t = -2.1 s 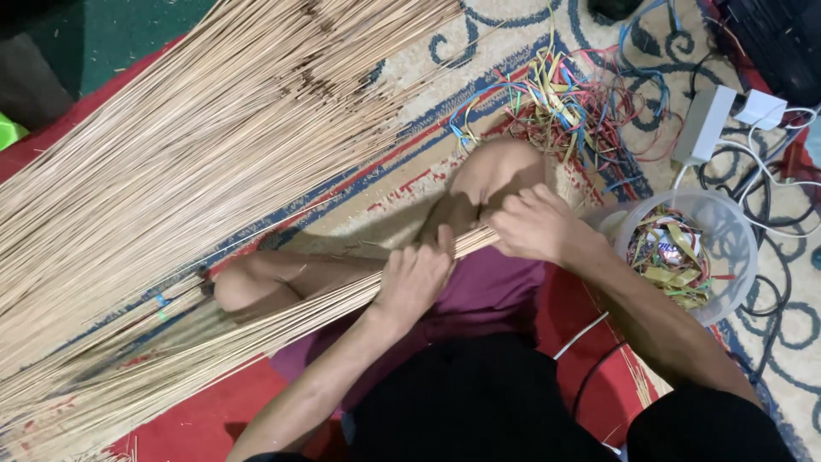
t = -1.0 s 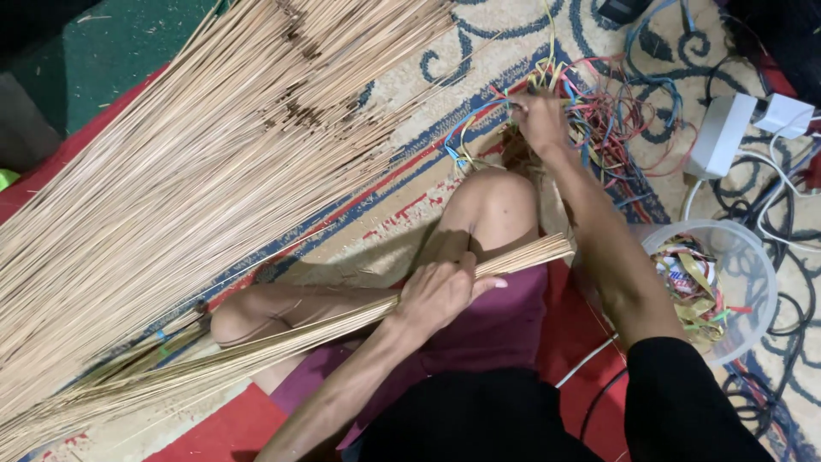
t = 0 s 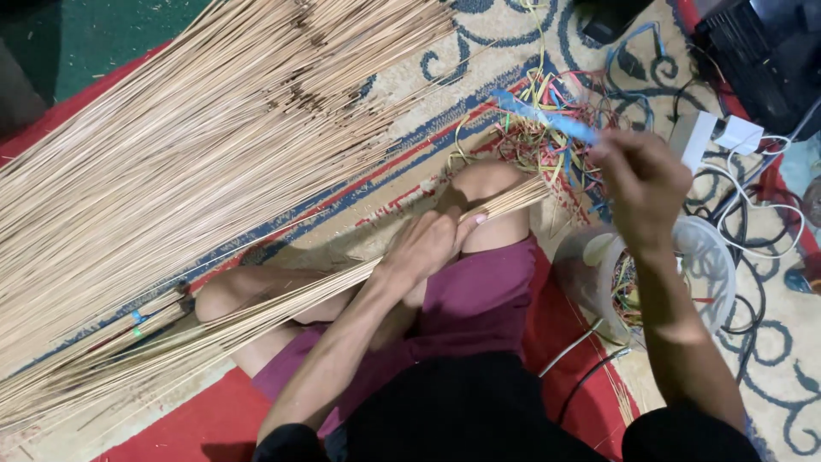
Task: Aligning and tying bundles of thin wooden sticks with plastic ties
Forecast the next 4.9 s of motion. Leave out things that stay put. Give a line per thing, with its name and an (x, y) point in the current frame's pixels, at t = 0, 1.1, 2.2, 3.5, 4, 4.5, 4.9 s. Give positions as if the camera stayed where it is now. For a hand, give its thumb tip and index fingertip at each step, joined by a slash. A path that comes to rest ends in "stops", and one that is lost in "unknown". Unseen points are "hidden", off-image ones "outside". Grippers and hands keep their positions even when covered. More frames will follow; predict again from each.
bundle of thin wooden sticks: (301, 298) (308, 299) (310, 304) (320, 311) (332, 314) (336, 331) (329, 321)
blue plastic tie: (552, 121) (492, 242) (477, 241) (479, 250) (483, 267) (495, 299) (486, 271)
left hand: (483, 219)/(450, 232) (484, 216)/(460, 246) (471, 234)/(462, 261) (470, 237)/(459, 266) (470, 249)/(455, 283) (489, 277)/(458, 313) (476, 251)/(460, 289)
right hand: (597, 142)/(596, 140) (491, 283)/(494, 245) (490, 260)/(483, 272) (489, 272)/(477, 278) (510, 306)/(500, 331) (506, 286)/(505, 300) (497, 258)/(506, 263)

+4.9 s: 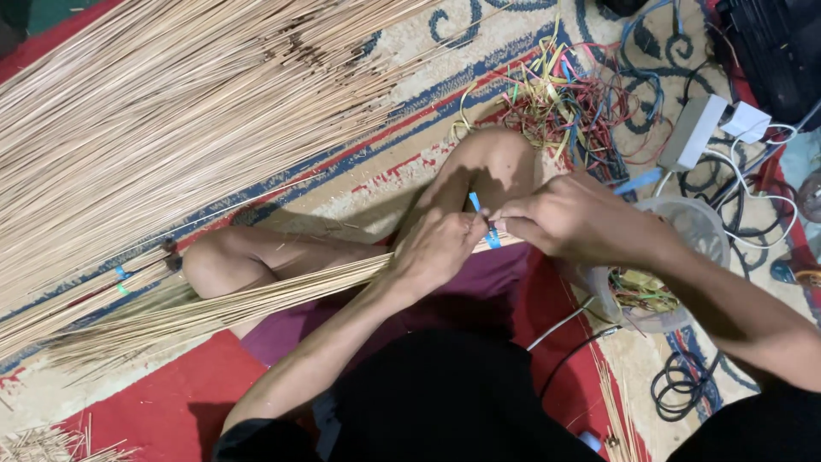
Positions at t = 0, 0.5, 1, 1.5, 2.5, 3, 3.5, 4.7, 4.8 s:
bundle of thin wooden sticks: (327, 280) (321, 263) (333, 296) (311, 283) (306, 278) (303, 257) (301, 244) stops
blue plastic tie: (493, 237) (484, 208) (501, 276) (486, 224) (467, 192) (468, 201) (472, 202) (476, 208) (478, 211)
left hand: (484, 216)/(463, 255) (466, 189)/(448, 231) (490, 256)/(457, 290) (478, 211)/(462, 235) (469, 185)/(469, 188) (458, 219)/(456, 229) (477, 217)/(470, 226) (472, 211)/(474, 219) (471, 213)/(471, 218)
right hand: (505, 224)/(513, 232) (511, 282)/(494, 295) (508, 258)/(510, 270) (484, 192)/(488, 212) (475, 210)/(477, 205) (474, 211)/(477, 208) (474, 212)/(481, 204) (490, 216)/(514, 164) (482, 211)/(498, 161)

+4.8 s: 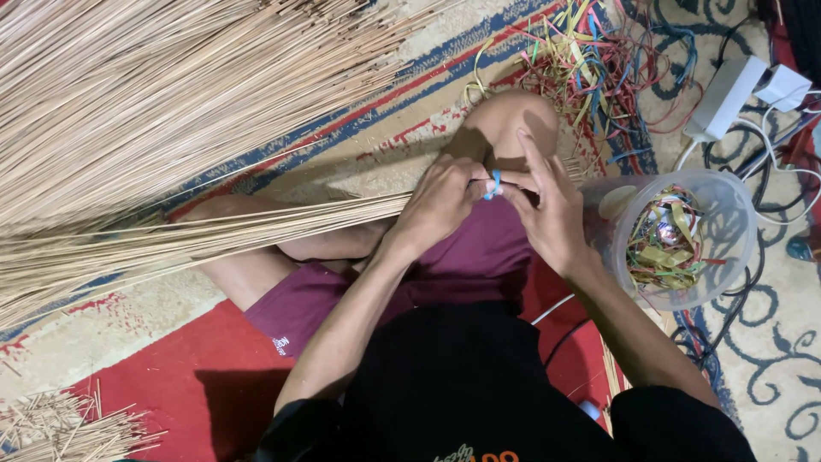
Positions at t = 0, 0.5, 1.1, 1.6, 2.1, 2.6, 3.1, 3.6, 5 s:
bundle of thin wooden sticks: (301, 222) (299, 221) (301, 220) (302, 222) (304, 228) (305, 233) (300, 235) (309, 268) (309, 264)
left hand: (487, 187)/(486, 192) (466, 173)/(458, 188) (483, 173)/(476, 186) (493, 155)/(471, 178) (489, 147)/(487, 162) (472, 165)/(472, 177) (482, 200)/(480, 220) (475, 206)/(477, 233) (487, 200)/(488, 187)
right hand: (498, 185)/(520, 130) (512, 191)/(492, 175) (507, 208)/(515, 208) (500, 204)/(506, 205) (495, 186)/(505, 197) (496, 205)/(517, 212) (491, 153)/(512, 174) (502, 152)/(517, 176) (497, 191)/(505, 183)

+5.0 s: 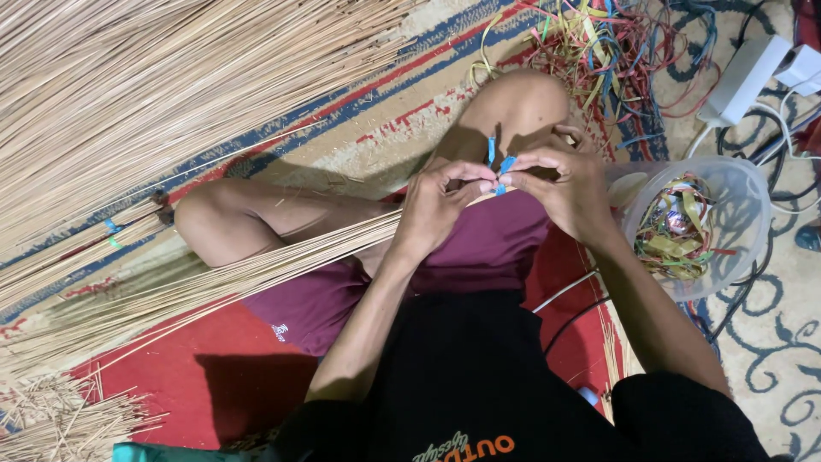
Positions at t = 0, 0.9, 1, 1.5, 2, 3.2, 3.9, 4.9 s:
left hand: (494, 188)/(494, 175) (482, 189)/(485, 179) (474, 188)/(478, 186) (500, 202)/(502, 200) (501, 190)/(514, 186) (499, 189)/(504, 184) (503, 188)/(501, 176) (484, 180)/(494, 175)

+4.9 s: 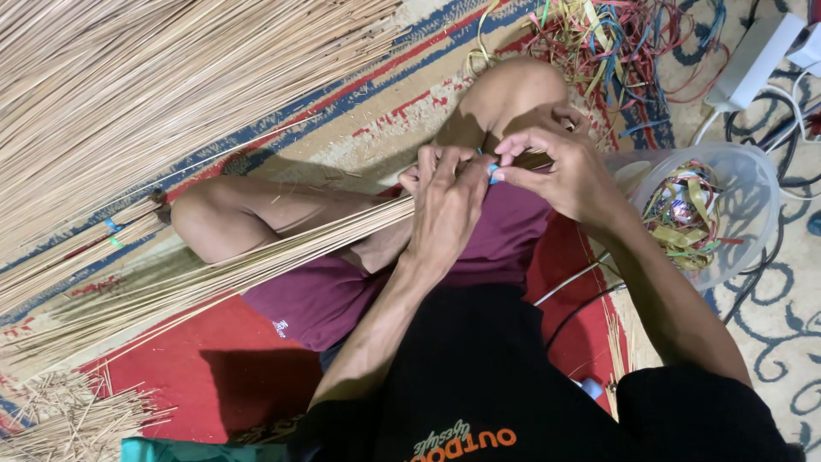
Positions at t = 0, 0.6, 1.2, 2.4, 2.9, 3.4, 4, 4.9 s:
blue plastic tie: (494, 173) (491, 171) (483, 175) (481, 178) (475, 181) (476, 180) (480, 177) (483, 179)
left hand: (480, 173)/(490, 167) (484, 164)/(482, 169) (474, 178)/(478, 174) (473, 187)/(464, 190) (452, 189)/(436, 164) (454, 179)/(455, 188) (469, 185)/(464, 190) (461, 213)/(460, 222)
right hand: (500, 177)/(505, 154) (498, 162)/(494, 156) (497, 173)/(491, 167) (487, 174)/(491, 174) (491, 176)/(495, 174) (491, 173)/(491, 170) (498, 175)/(500, 167) (492, 171)/(499, 170)

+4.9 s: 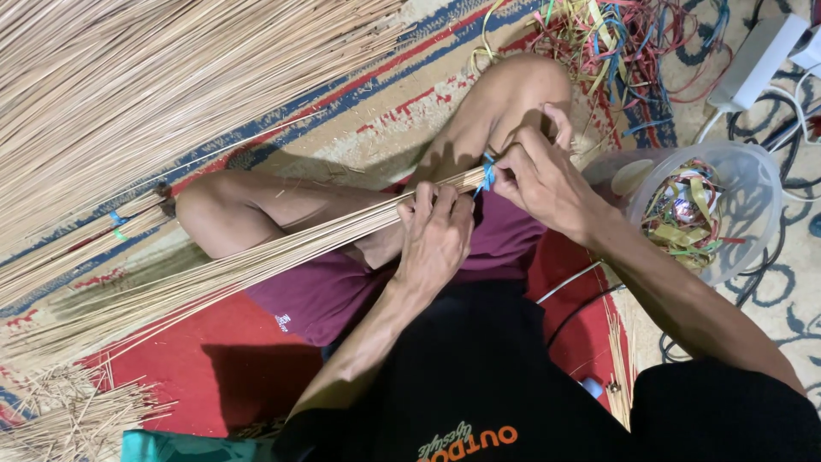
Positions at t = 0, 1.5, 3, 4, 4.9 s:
right hand: (496, 167)/(504, 165) (509, 183)/(509, 178) (481, 194)/(505, 181) (492, 195)/(503, 194) (485, 175)/(484, 161)

